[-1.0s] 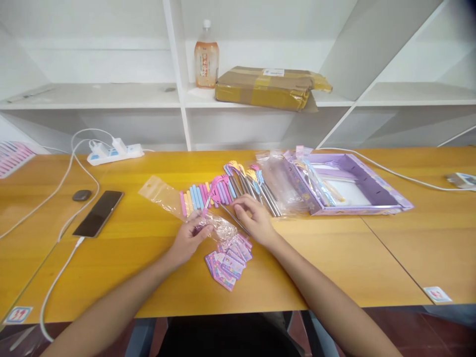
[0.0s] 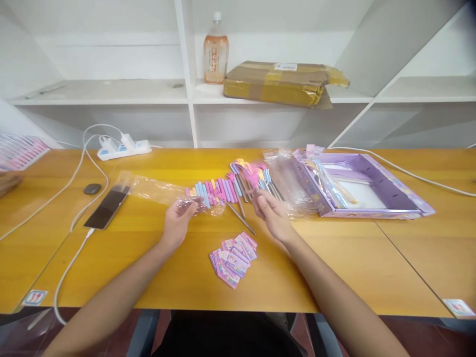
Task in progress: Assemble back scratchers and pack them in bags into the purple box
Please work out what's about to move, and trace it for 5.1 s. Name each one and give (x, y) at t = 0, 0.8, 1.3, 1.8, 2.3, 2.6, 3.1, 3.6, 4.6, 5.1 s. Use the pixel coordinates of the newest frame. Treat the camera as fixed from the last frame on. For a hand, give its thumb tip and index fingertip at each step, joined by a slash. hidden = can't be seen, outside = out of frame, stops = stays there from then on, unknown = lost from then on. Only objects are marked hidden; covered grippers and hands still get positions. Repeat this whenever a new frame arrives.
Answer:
pink back scratcher with pink handle: (260, 197) (235, 215) (230, 220) (202, 211) (204, 211) (200, 206) (192, 212) (182, 203) (209, 205) (216, 225)
clear plastic bag: (170, 193) (187, 204) (194, 205) (162, 192) (162, 192) (160, 190) (181, 206) (181, 200) (206, 200) (217, 231)
left hand: (197, 203)/(195, 206) (200, 205)/(204, 204) (211, 213)/(212, 215) (178, 190)/(179, 192) (178, 188)/(180, 190) (187, 193)/(188, 195) (219, 223)/(221, 225) (214, 217)/(216, 222) (225, 235)/(223, 249) (215, 222)/(216, 228)
right hand: (258, 196)/(247, 196) (234, 218)/(234, 226) (228, 222)/(222, 216) (230, 229)/(229, 216) (227, 234)/(225, 227) (231, 222)/(224, 219) (224, 229)/(226, 227) (237, 210)/(227, 214) (221, 231)/(222, 224) (223, 262)/(226, 256)

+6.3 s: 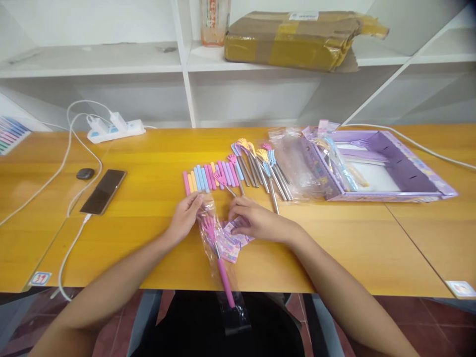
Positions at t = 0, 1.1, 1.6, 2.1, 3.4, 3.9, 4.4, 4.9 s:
pink back scratcher with pink handle: (219, 260) (226, 287) (224, 290) (224, 290) (225, 286) (228, 288) stops
clear plastic bag: (222, 266) (226, 281) (225, 284) (225, 285) (225, 282) (228, 282) (228, 282) (231, 285)
pink and purple label card: (239, 229) (233, 207) (227, 217) (229, 218) (230, 218) (233, 221) (231, 223) (234, 228)
left hand: (205, 195)/(205, 205) (224, 228)/(221, 210) (228, 234)/(229, 215) (226, 227)/(226, 211) (225, 228)/(230, 212) (225, 231)/(232, 215) (228, 236)/(235, 217) (228, 238)/(231, 200)
right hand: (232, 233)/(231, 224) (238, 204)/(235, 203) (233, 219)/(219, 211) (233, 218)/(227, 211) (236, 208)/(234, 203) (233, 205)/(234, 201) (230, 207)/(232, 202) (239, 198)/(234, 199)

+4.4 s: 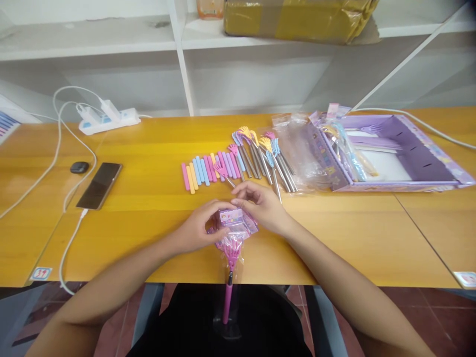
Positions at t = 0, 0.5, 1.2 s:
left hand: (228, 230)/(235, 210) (229, 232)/(231, 193) (235, 251)/(235, 230)
right hand: (230, 200)/(233, 195) (240, 191)/(234, 192) (226, 220)/(242, 223)

